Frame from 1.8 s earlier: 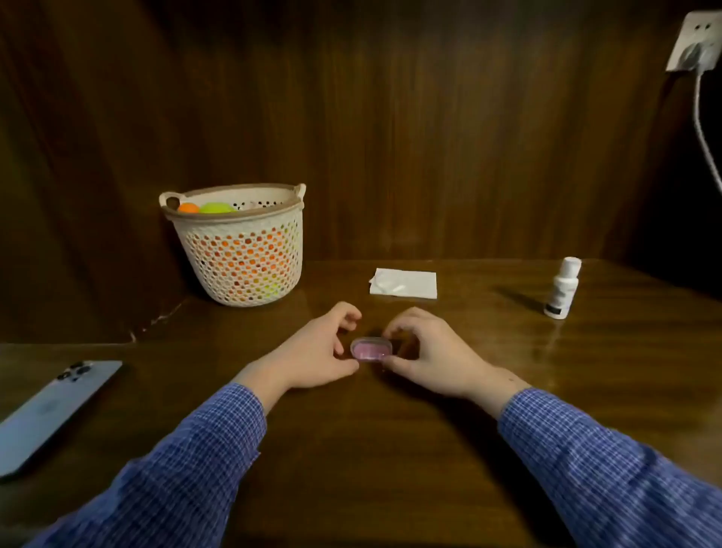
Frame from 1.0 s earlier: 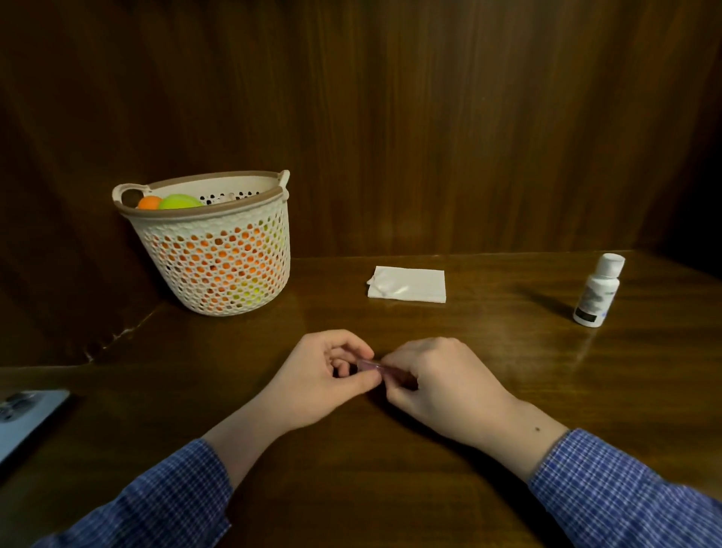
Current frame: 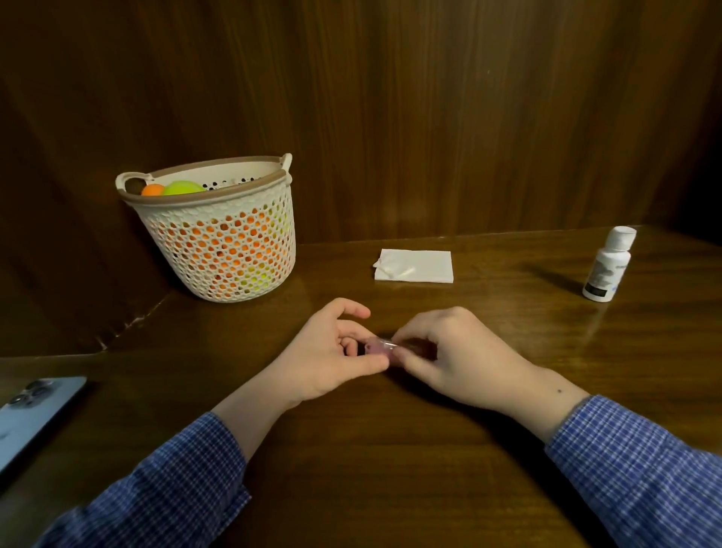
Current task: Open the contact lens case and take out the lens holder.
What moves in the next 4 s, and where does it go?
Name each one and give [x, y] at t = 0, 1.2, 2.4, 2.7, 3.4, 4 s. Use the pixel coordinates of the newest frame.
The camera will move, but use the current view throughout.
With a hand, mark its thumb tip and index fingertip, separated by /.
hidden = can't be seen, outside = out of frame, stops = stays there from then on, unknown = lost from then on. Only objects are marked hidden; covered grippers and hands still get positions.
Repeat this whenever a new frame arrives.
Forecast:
clear plastic contact lens case: [380, 347] [390, 331] [364, 334] [359, 333] [338, 322] [337, 324]
clear double-well lens holder: [381, 350] [392, 357] [402, 350] [400, 352] [400, 353] [429, 364]
pink screw cap: hidden [402, 352] [413, 349] [412, 351] [411, 351] [440, 362]
pink screw cap: [375, 347] [380, 354] [390, 347] [389, 349] [389, 350] [416, 362]
left hand: [388, 359]/[375, 312] [388, 371]/[380, 311] [359, 346]/[363, 332] [356, 330]/[358, 330] [336, 322]/[336, 318] [431, 366]/[437, 361]
right hand: [390, 349]/[383, 345] [392, 354]/[396, 352] [406, 350]/[410, 346] [404, 350]/[408, 346] [406, 349]/[408, 346] [431, 359]/[429, 354]

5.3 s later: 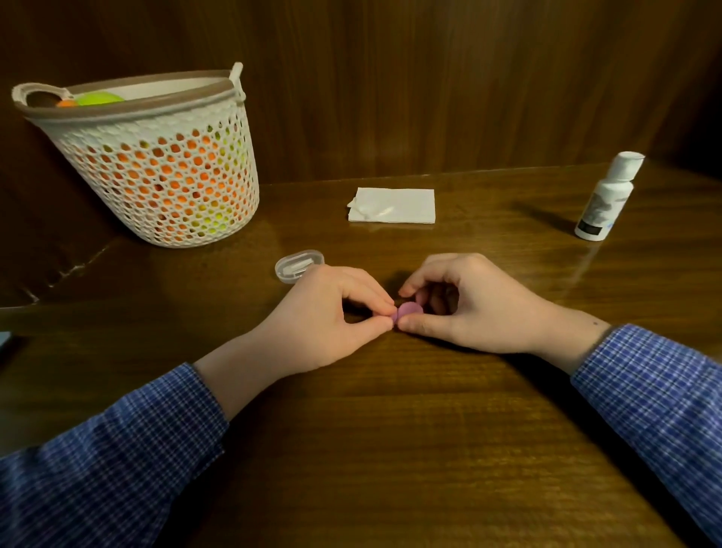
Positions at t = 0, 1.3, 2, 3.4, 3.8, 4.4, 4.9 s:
pink screw cap: [411, 312] [410, 311] [409, 311] [411, 310] [411, 311] [425, 263] [421, 283]
right hand: [397, 320]/[394, 297] [403, 323]/[395, 281] [413, 322]/[393, 281] [409, 319]/[391, 283] [405, 318]/[394, 288] [424, 273]/[419, 260] [417, 287]/[422, 278]

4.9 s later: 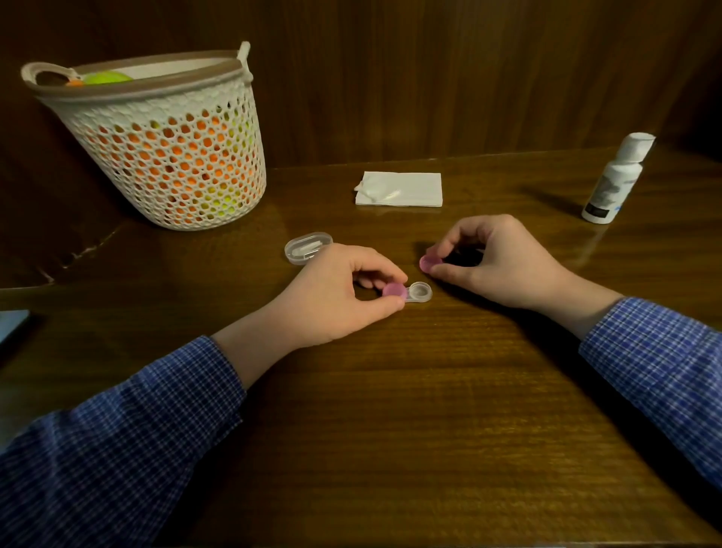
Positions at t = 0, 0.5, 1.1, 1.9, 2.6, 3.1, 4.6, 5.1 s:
pink screw cap: [395, 292] [394, 293] [403, 300] [419, 294] stops
left hand: [402, 298]/[412, 276] [387, 301]/[409, 249] [385, 292]/[408, 251] [401, 297]/[407, 241] [401, 299]/[403, 264] [401, 300]/[403, 275] stops
right hand: [426, 267]/[431, 259] [424, 301]/[427, 262] [423, 286]/[428, 268] [411, 297]/[407, 271] [404, 301]/[403, 285] [402, 303]/[404, 292] [411, 301]/[405, 268] [413, 303]/[402, 266]

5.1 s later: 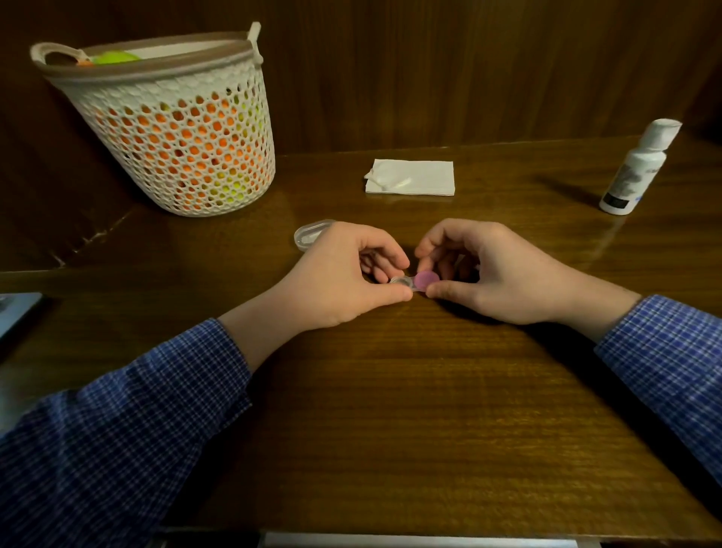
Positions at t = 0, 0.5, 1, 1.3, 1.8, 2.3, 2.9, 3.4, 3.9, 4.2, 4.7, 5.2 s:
pink screw cap: [426, 280] [427, 280] [428, 281] [427, 280] [427, 281] [427, 286] [426, 283] [426, 284] [427, 283] [426, 283] [450, 214] [471, 249]
right hand: [424, 291]/[414, 254] [416, 290]/[413, 250] [421, 291]/[413, 253] [418, 290]/[414, 254] [421, 293]/[412, 259] [426, 297]/[413, 263] [417, 296]/[415, 253] [416, 296]/[413, 256] [419, 292]/[412, 257] [419, 298]/[412, 255] [461, 219]/[442, 201] [467, 254]/[478, 242]

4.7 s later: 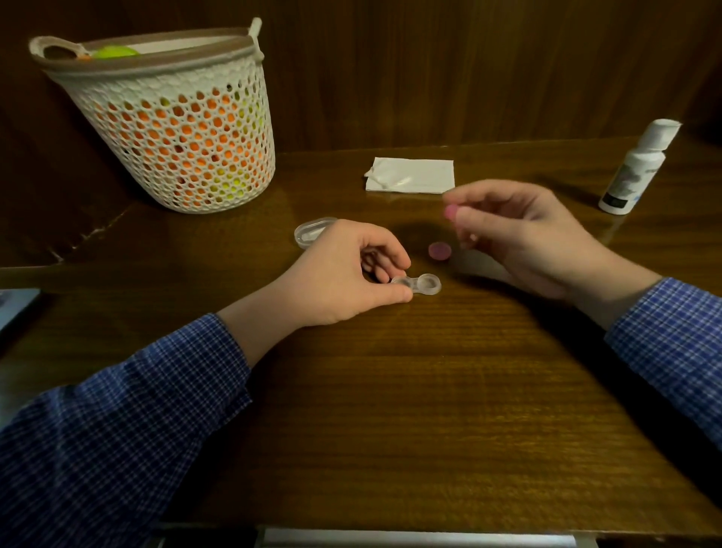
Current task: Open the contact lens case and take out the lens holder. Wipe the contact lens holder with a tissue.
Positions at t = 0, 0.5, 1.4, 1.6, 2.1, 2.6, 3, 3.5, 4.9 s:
clear double-well lens holder: [416, 285] [416, 284] [416, 284] [416, 285] [417, 285] [367, 275] outside hidden outside
pink screw cap: [451, 212] [471, 247] [446, 252] stops
left hand: [409, 294]/[412, 265] [412, 293]/[414, 264] [412, 292]/[415, 263] [412, 293]/[414, 263] [411, 293]/[412, 261] [366, 299]/[351, 232] outside/[49, 415] unknown
right hand: [463, 217]/[444, 200] [467, 252]/[479, 241] [442, 258]/[449, 235] [442, 258]/[448, 231] [425, 296]/[414, 249] [379, 290]/[369, 203] outside unknown

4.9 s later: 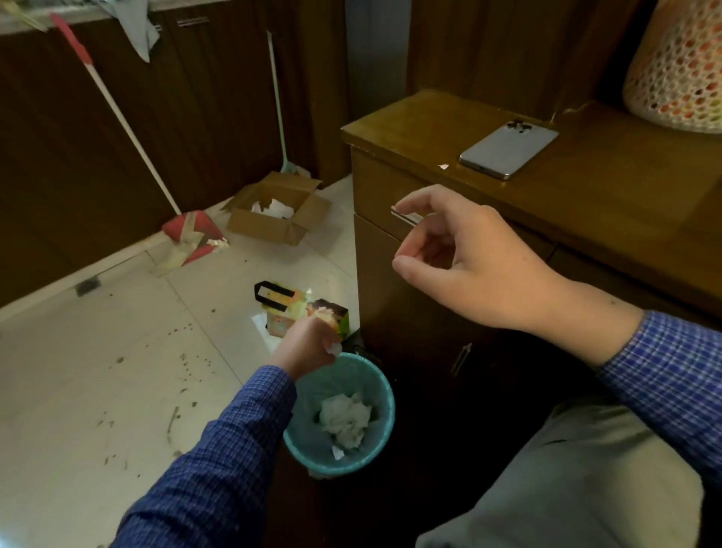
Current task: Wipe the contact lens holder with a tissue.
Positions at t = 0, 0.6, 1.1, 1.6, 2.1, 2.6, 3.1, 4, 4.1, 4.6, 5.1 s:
clear double-well lens holder: [334, 342] [597, 134] outside outside outside outside outside stops
left hand: [331, 357]/[338, 344] [611, 137]/[616, 99] outside outside outside outside outside outside outside outside outside
right hand: [392, 258]/[391, 203] [689, 180]/[702, 93] outside outside outside outside outside outside outside outside outside

